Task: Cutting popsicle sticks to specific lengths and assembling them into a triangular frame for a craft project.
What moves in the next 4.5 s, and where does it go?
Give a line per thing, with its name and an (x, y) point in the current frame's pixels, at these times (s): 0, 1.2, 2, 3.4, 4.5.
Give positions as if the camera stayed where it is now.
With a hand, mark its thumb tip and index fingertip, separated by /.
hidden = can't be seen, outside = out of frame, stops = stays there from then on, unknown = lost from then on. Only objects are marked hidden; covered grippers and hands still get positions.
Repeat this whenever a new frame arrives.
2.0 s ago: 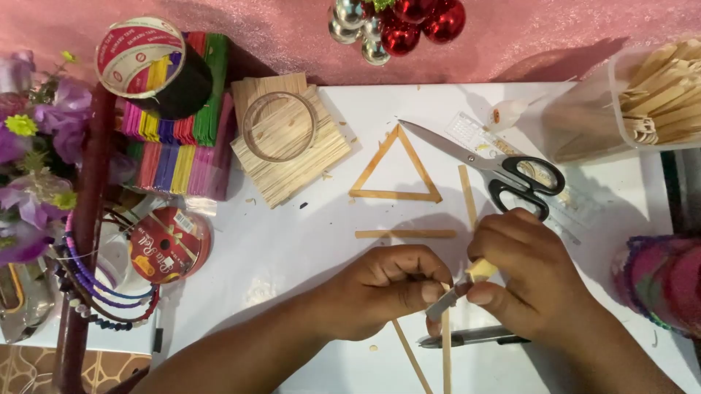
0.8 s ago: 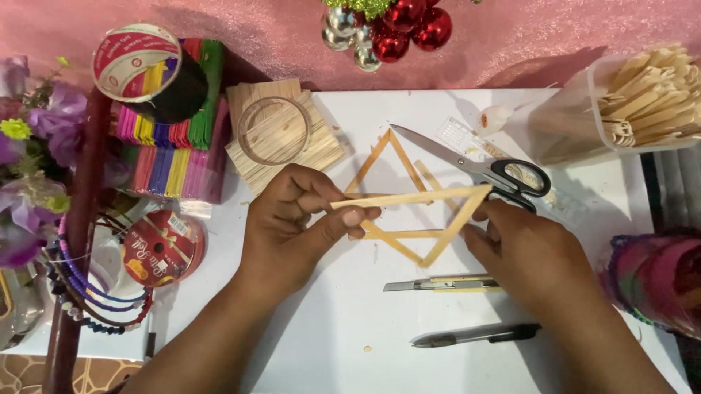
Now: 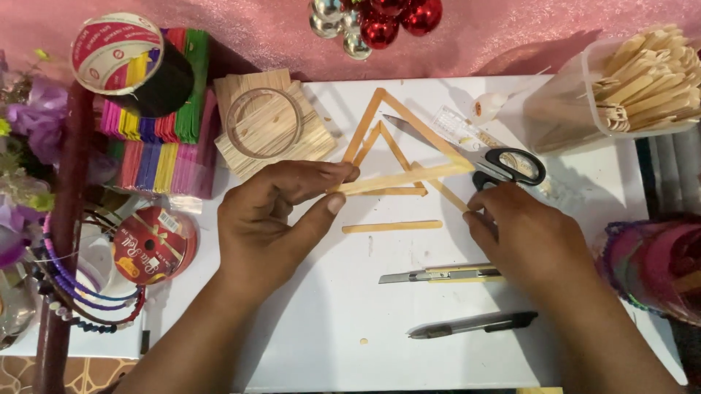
popsicle stick triangle: (396, 148) (377, 164) stops
cut popsicle stick: (392, 227) (410, 209) (401, 215) (418, 223) (423, 209)
cut popsicle stick: (444, 192) (471, 190) (414, 225) (428, 225) (433, 213)
left hand: (338, 202)/(329, 188) (352, 230)/(367, 239) (402, 229)/(406, 213) (380, 226)/(391, 221) (368, 204)/(367, 195)
right hand: (470, 220)/(476, 216) (483, 216)/(485, 212) (428, 252)/(417, 249) (464, 243)/(463, 219) (480, 236)/(484, 208)

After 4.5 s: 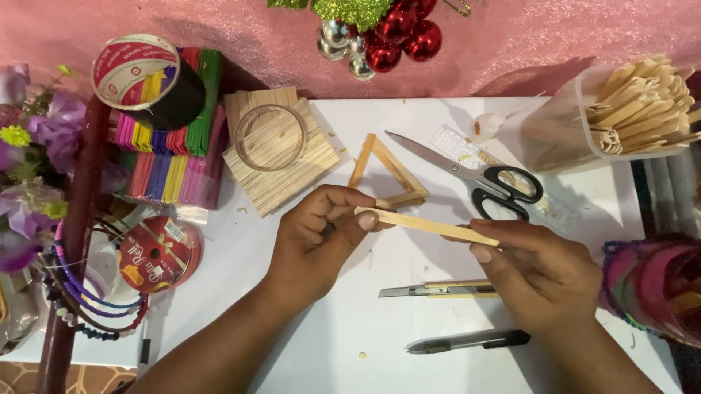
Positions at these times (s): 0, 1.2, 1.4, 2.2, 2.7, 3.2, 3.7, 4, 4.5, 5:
cut popsicle stick: (422, 223) (416, 212) (416, 212) (415, 212) (414, 221) (413, 256) (398, 232) (397, 234) (415, 200) (438, 179)
cut popsicle stick: (432, 228) (421, 214) (421, 214) (420, 215) (418, 223) (415, 258) (401, 231) (400, 235) (418, 200) (440, 179)
black-handled scissors: (471, 175) (471, 175) (471, 175) (471, 175) (471, 175) (471, 175) (470, 178) (470, 186) (468, 199) (476, 223)
left hand: (369, 217)/(369, 208) (365, 217)/(371, 204) (373, 223)/(372, 205) (372, 219)/(371, 204) (368, 224)/(378, 213) (401, 264)/(395, 260) (377, 246)/(382, 252) (382, 246)/(394, 244) (403, 209)/(407, 216) (421, 191)/(426, 192)
right hand: (477, 251)/(482, 224) (474, 220)/(469, 213) (476, 218)/(472, 211) (474, 221)/(465, 209) (465, 239)/(458, 221) (433, 262)/(419, 252) (497, 218)/(496, 184) (504, 227)/(496, 184) (473, 241)/(472, 198) (474, 287)/(458, 222)

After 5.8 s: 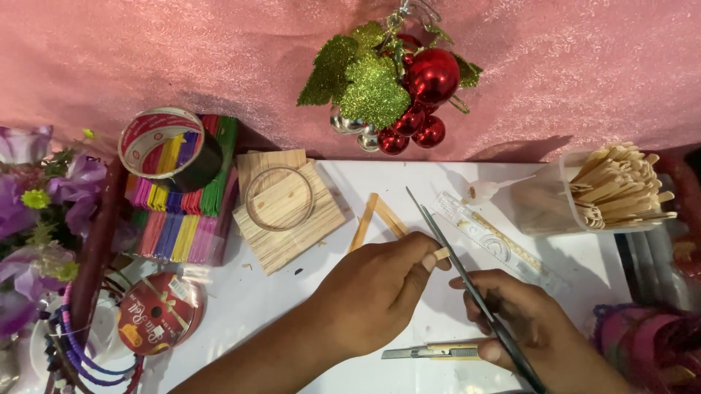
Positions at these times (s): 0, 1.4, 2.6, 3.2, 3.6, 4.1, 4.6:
cut popsicle stick: (440, 254) (440, 256) (430, 266) (433, 303) (461, 307) (433, 274) (426, 277)
cut popsicle stick: (442, 254) (443, 255) (433, 270) (438, 306) (464, 308) (436, 275) (428, 278)
black-handled scissors: (472, 290) (473, 291) (514, 267) (495, 281) (499, 281) (474, 299) (464, 301)
left hand: (425, 263)/(431, 267) (430, 264)/(443, 268) (406, 240)/(424, 228) (420, 293)/(425, 269) (434, 319)/(427, 313) (417, 279)/(426, 280) (417, 282)/(425, 277)
right hand: (480, 348)/(454, 290) (471, 351)/(460, 292) (460, 310)/(476, 272) (469, 311)/(476, 275) (468, 314)/(471, 274) (462, 347)/(455, 291) (458, 354)/(446, 308)

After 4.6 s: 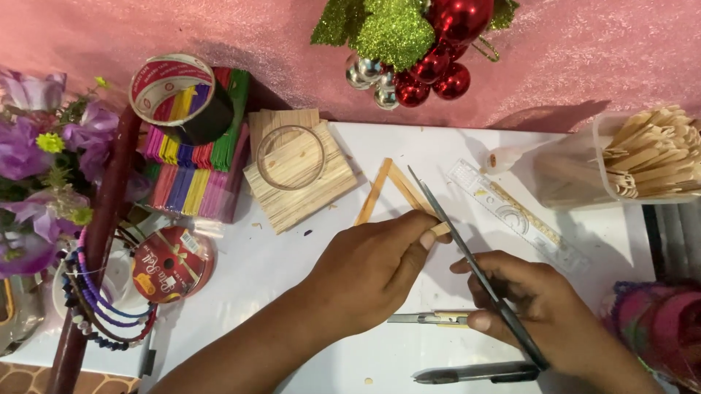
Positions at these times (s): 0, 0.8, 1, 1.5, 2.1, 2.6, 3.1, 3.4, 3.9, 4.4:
popsicle stick triangle: (392, 195) (392, 195) (392, 195) (392, 195) (392, 195) (392, 195) (400, 209) (402, 213) (398, 215) (395, 215)
cut popsicle stick: (439, 230) (433, 230) (434, 230) (433, 228) (410, 212) (405, 293) (374, 291) stops
cut popsicle stick: (441, 230) (434, 230) (436, 230) (435, 228) (412, 213) (405, 296) (372, 298) stops
black-handled scissors: (475, 268) (476, 270) (474, 269) (473, 269) (490, 243) (499, 227) (494, 230) (489, 232) stops
small white glue bottle: (502, 160) (502, 160) (502, 160) (502, 160) (502, 160) (502, 160) (502, 160) (502, 160) (486, 177) (509, 166)
left hand: (428, 241)/(436, 237) (425, 240)/(424, 251) (427, 240)/(432, 246) (424, 241)/(430, 247) (398, 223)/(422, 218) (406, 317)/(412, 282) (387, 239)/(402, 223) (389, 244)/(399, 223) (361, 214)/(369, 202) (359, 214)/(367, 201)
right hand: (466, 321)/(456, 275) (468, 320)/(455, 278) (465, 322)/(456, 279) (462, 322)/(456, 280) (480, 293)/(505, 245) (502, 269)/(517, 246) (509, 280)/(516, 234) (515, 247)/(515, 212) (493, 210)/(471, 201) (533, 155)/(526, 164)

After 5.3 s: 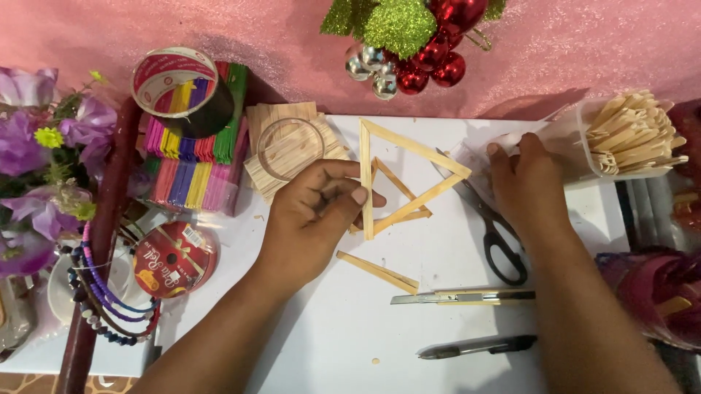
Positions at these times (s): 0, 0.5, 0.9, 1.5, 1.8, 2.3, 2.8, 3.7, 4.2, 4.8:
popsicle stick triangle: (401, 177) (399, 174) (399, 173) (401, 177) (400, 178) (398, 176) (399, 177) (440, 214) (409, 216) (412, 212)
left hand: (361, 192)/(362, 178) (358, 190)/(360, 177) (358, 189)/(362, 175) (361, 193)/(364, 180) (362, 193)/(365, 178) (360, 193)/(363, 177) (360, 192)/(361, 177) (393, 218)/(380, 205) (389, 210)/(385, 182) (375, 201)/(367, 178)
right hand: (495, 147)/(513, 167) (494, 154)/(512, 172) (488, 158)/(510, 179) (486, 161)/(510, 179) (486, 160)/(509, 176) (484, 160)/(506, 177) (486, 165)/(509, 179) (471, 231)/(470, 221) (460, 259)/(457, 219) (470, 256)/(459, 230)

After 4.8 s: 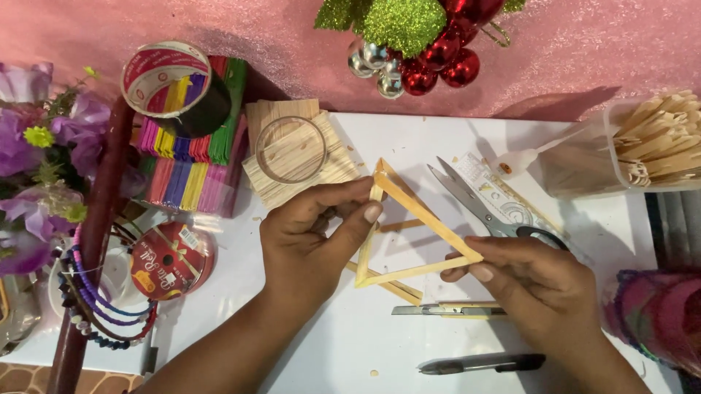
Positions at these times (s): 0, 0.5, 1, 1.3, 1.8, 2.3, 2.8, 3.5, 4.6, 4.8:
popsicle stick triangle: (406, 240) (360, 223) (359, 277) (373, 280) (376, 270) (385, 266) (381, 273) (395, 267) (362, 282) (360, 281)
popsicle stick triangle: (392, 205) (392, 212) (478, 191) (473, 192) (477, 196) (475, 193) (476, 185) (477, 188) (449, 213) (449, 213)
left hand: (374, 211)/(366, 186) (340, 188)/(341, 166) (379, 237)/(388, 226) (399, 242)/(396, 205) (392, 232)/(385, 215) (396, 239)/(384, 226) (390, 235)/(387, 217) (392, 237)/(394, 235) (374, 238)/(388, 192) (381, 240)/(391, 196)
right hand: (477, 272)/(467, 243) (430, 236)/(425, 222) (489, 237)/(487, 218) (489, 244)/(486, 221) (502, 263)/(543, 232) (529, 259)/(563, 253) (530, 250)/(562, 243) (538, 237)/(558, 235) (414, 306)/(415, 285) (403, 293)/(412, 288)

